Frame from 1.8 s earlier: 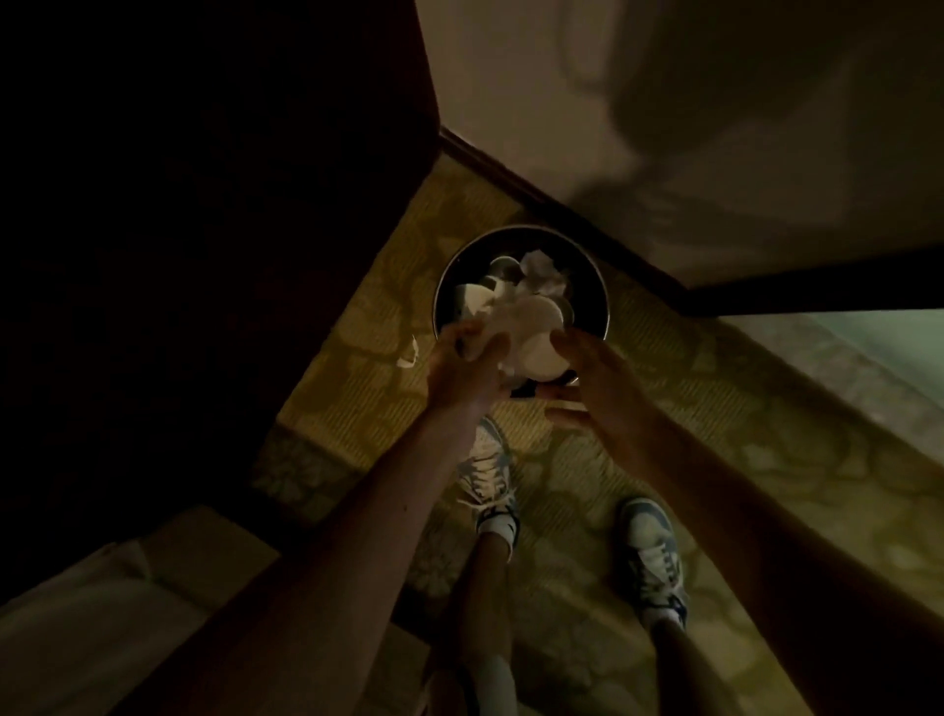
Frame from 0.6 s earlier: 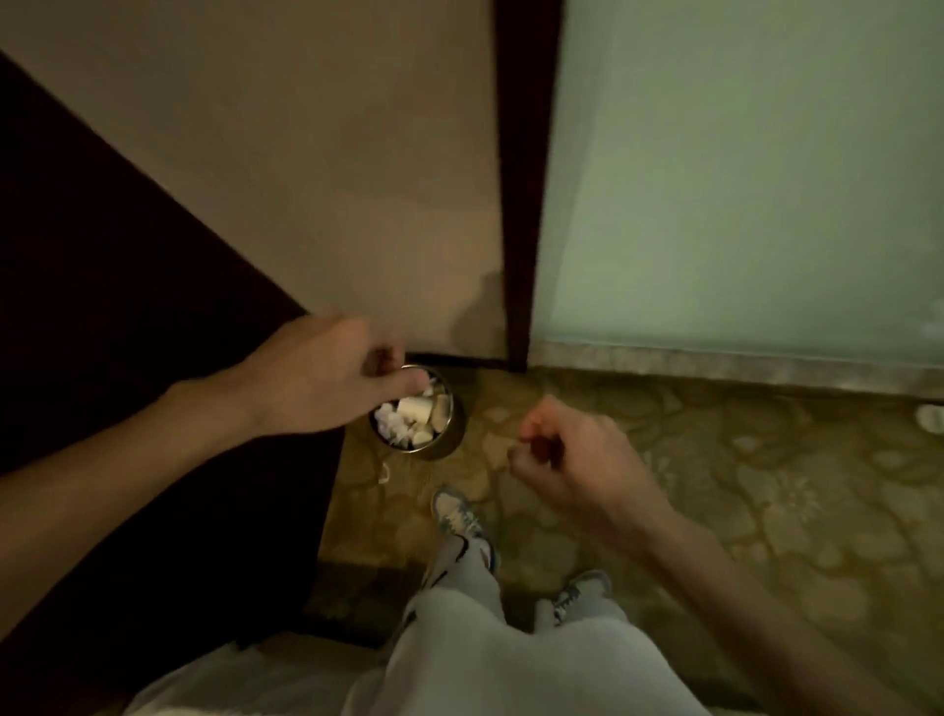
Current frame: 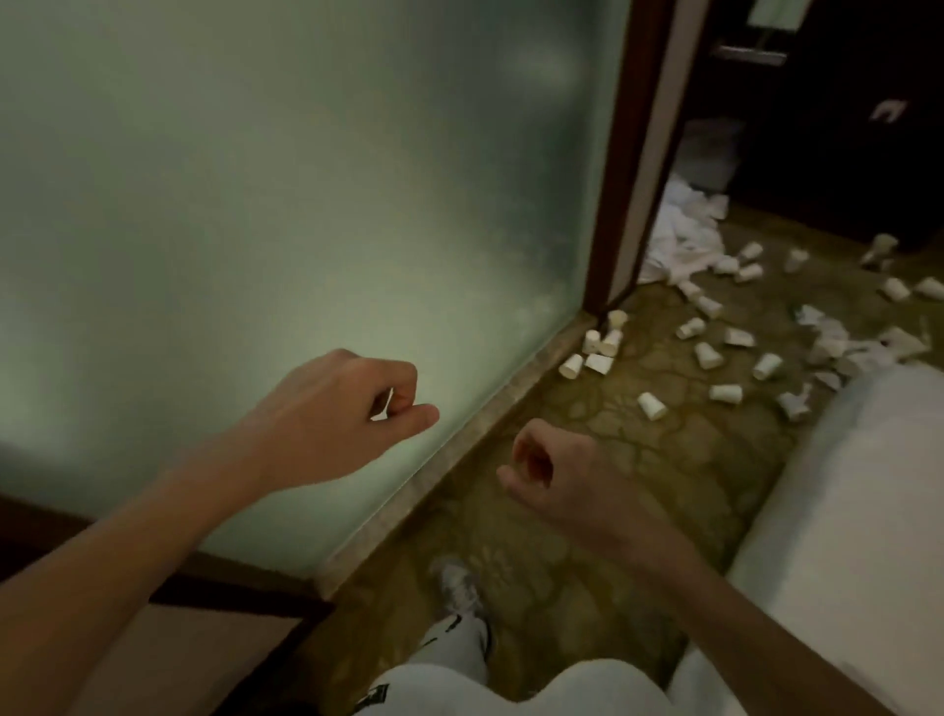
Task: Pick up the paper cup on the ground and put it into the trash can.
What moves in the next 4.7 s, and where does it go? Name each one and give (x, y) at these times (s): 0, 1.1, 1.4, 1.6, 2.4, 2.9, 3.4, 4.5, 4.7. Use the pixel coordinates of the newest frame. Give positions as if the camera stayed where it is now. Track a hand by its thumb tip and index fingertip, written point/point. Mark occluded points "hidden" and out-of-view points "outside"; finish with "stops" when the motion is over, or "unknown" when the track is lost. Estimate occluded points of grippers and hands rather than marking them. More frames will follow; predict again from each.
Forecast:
paper cup with line drawing: (651, 404) (651, 404) (651, 404) (651, 404) (651, 407) (617, 377) (615, 378) (625, 368) (626, 370)
smiley-face paper cup: (571, 366) (571, 366) (571, 366) (571, 366) (571, 366) (572, 366) (570, 375) (633, 384) (635, 387)
left hand: (440, 408)/(385, 423) (696, 284)/(686, 285) (690, 319)/(684, 323) (669, 357)/(665, 362) (641, 399)/(640, 403) (578, 365)/(571, 356) (585, 373)/(567, 366) (616, 364)/(599, 355) (613, 367)/(599, 363)
right hand: (499, 469)/(514, 467) (710, 307)/(715, 314) (703, 330)/(707, 333) (682, 361)/(684, 362) (656, 405)/(659, 411) (620, 376)/(617, 371) (617, 377)/(615, 372) (626, 363)/(629, 369) (627, 364)/(630, 372)

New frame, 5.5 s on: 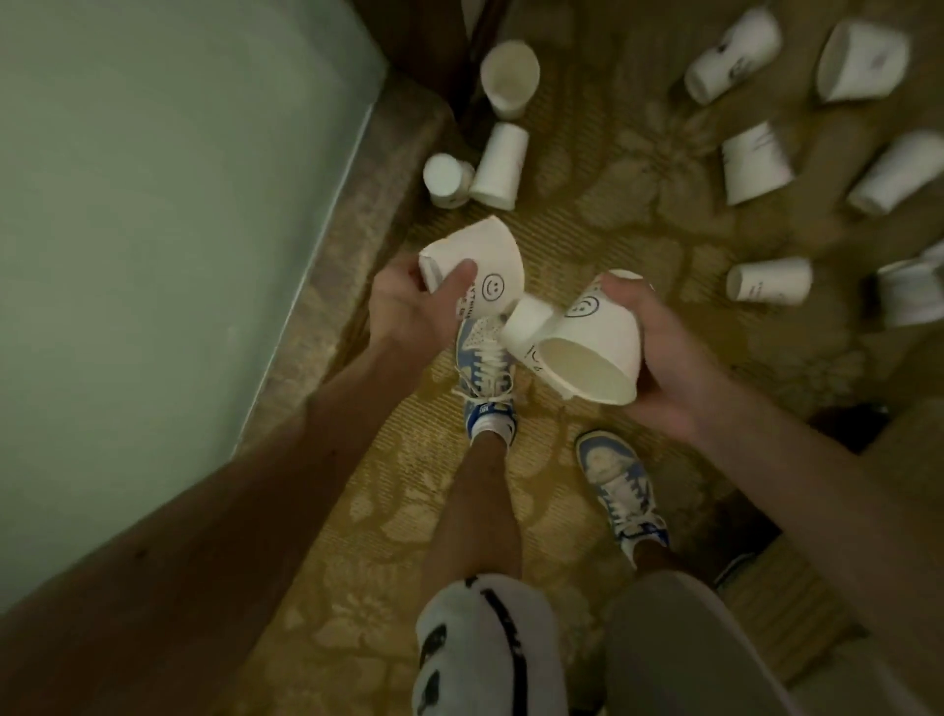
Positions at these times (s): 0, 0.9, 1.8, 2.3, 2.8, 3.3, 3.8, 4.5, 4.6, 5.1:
paper cup with line drawing: (531, 334) hidden hidden outside outside outside outside outside outside hidden
smiley-face paper cup: (593, 343) hidden hidden outside outside outside outside outside outside outside
flattened smiley-face paper cup: (476, 269) hidden hidden outside outside outside outside outside outside hidden

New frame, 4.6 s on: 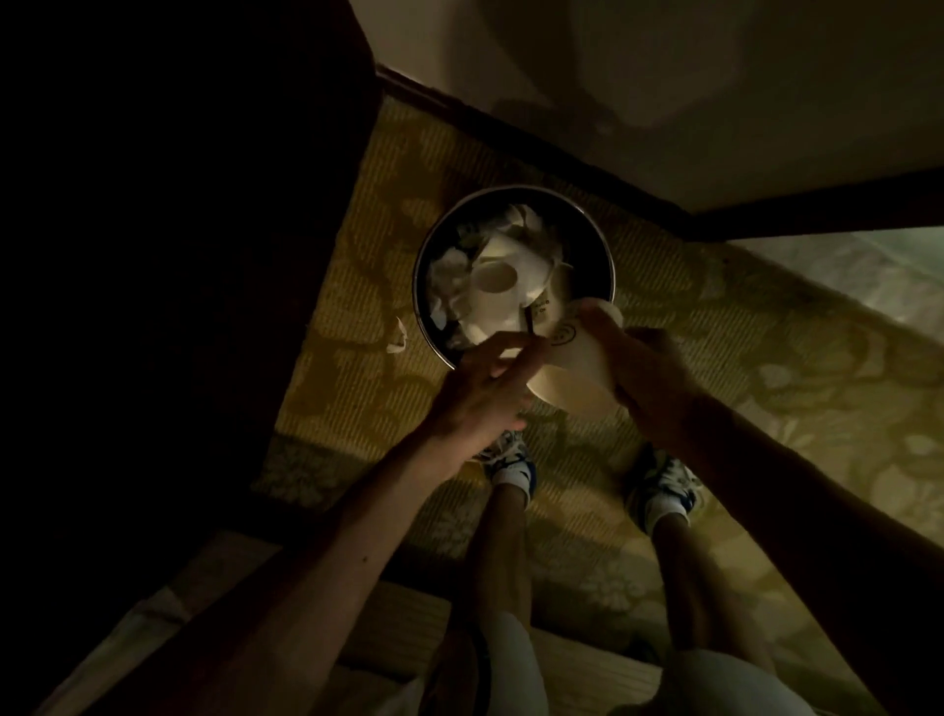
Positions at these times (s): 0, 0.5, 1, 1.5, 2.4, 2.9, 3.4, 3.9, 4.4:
smiley-face paper cup: (572, 359) (561, 311) (555, 324) (555, 324) hidden hidden hidden hidden hidden
left hand: (549, 343)/(548, 339) (554, 322)/(541, 296) (582, 387)/(557, 409) unknown
right hand: (579, 305)/(577, 340) (589, 328)/(576, 338) (660, 429)/(659, 419) unknown

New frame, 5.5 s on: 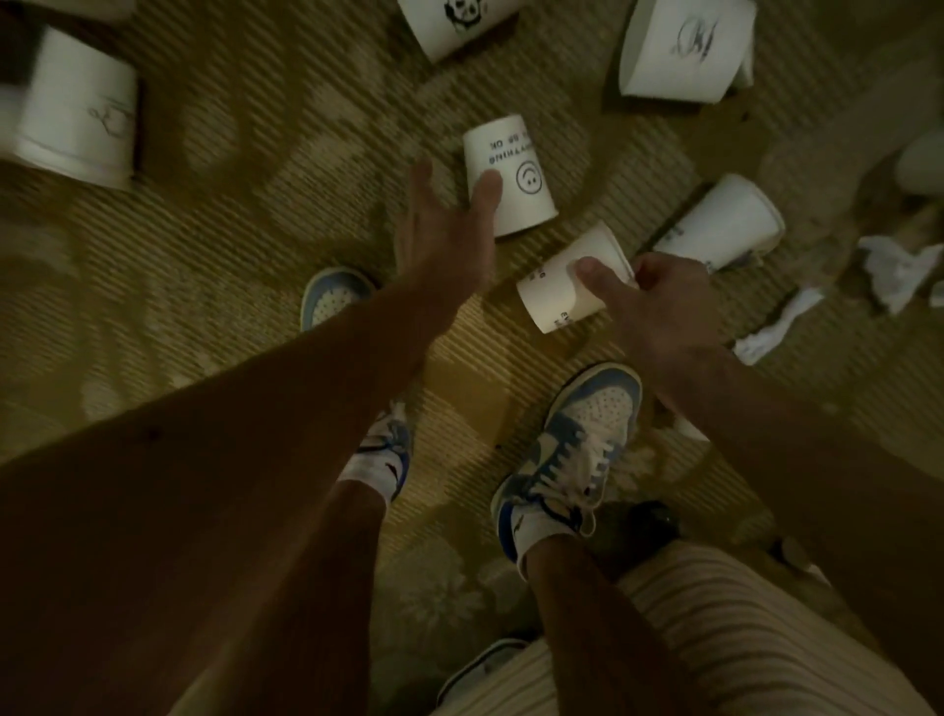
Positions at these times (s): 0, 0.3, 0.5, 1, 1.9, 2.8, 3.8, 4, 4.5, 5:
smiley-face paper cup: (574, 278) (569, 274) (553, 295) (399, 360) (298, 299) (249, 295) outside hidden hidden hidden
smiley-face paper cup: (509, 174) (517, 197) (501, 227) (276, 247) (226, 192) (151, 139) outside hidden hidden hidden
paper cup with line drawing: (78, 106) (78, 106) (78, 106) (78, 106) (78, 109) (111, 200) hidden hidden hidden hidden
left hand: (501, 171)/(427, 159) (539, 184)/(476, 155) (514, 206)/(451, 195) (220, 228)/(234, 251) (37, 156)/(59, 168) (74, 199)/(75, 236) unknown
right hand: (583, 254)/(605, 286) (591, 256)/(598, 281) (574, 267)/(581, 284) (322, 266)/(353, 220) (216, 202)/(244, 211) (109, 171)/(182, 186) unknown

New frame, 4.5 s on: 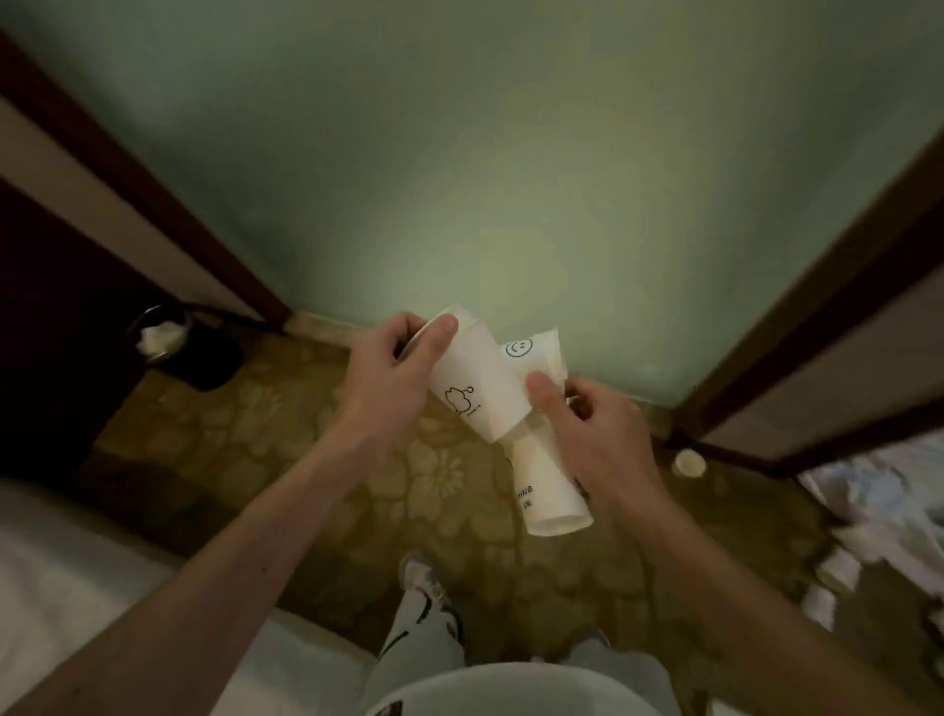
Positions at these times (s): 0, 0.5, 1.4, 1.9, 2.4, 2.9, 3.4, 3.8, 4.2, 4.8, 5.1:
smiley-face paper cup: (547, 480) (12, 349) outside outside (57, 272) (126, 308) (147, 321) (144, 325) (144, 330) (120, 336) (132, 333)
smiley-face paper cup: (533, 363) outside outside outside (46, 262) (129, 296) (156, 309) (157, 313) (158, 319) (130, 328) (134, 338)
paper cup with line drawing: (476, 379) outside outside outside outside (116, 314) (156, 311) stops
smiley-face paper cup: hidden outside outside outside outside (98, 329) (132, 339) (116, 329) (133, 318) stops
left hand: (440, 313)/(424, 356) outside outside outside outside (96, 307)/(106, 317) (129, 319)/(137, 326) (109, 325)/(112, 327) (126, 318)/(132, 320) (120, 323)/(128, 331) (126, 334)/(131, 336)
right hand: (524, 376)/(532, 407) outside outside outside (54, 250)/(63, 267) (138, 294)/(127, 297) (158, 304)/(153, 311) (156, 306)/(153, 317) (158, 313)/(152, 324) (138, 321)/(128, 328) (145, 312)/(143, 329)

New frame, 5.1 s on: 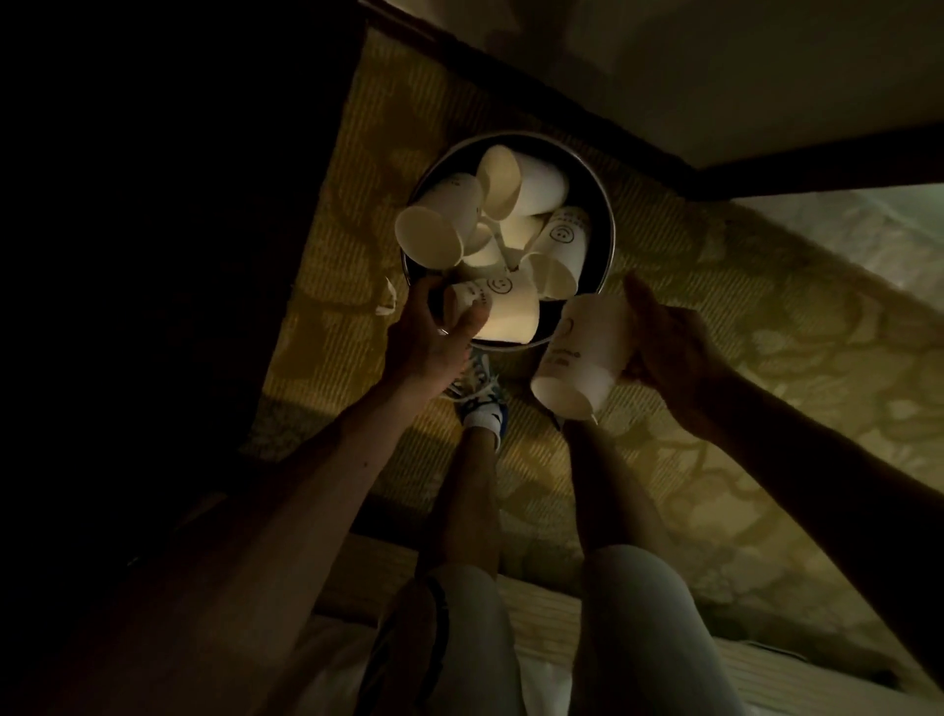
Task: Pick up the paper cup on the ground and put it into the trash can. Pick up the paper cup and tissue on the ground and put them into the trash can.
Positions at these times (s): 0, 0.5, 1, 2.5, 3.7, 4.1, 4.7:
smiley-face paper cup: (584, 354) (545, 244) (527, 239) hidden hidden hidden hidden
smiley-face paper cup: (494, 304) (507, 318) (507, 318) hidden hidden hidden hidden
left hand: (488, 304)/(449, 274) (531, 261)/(511, 218) (488, 258)/(490, 206) unknown
right hand: (623, 272)/(593, 325) (567, 237)/(586, 231) (568, 248)/(563, 234) unknown

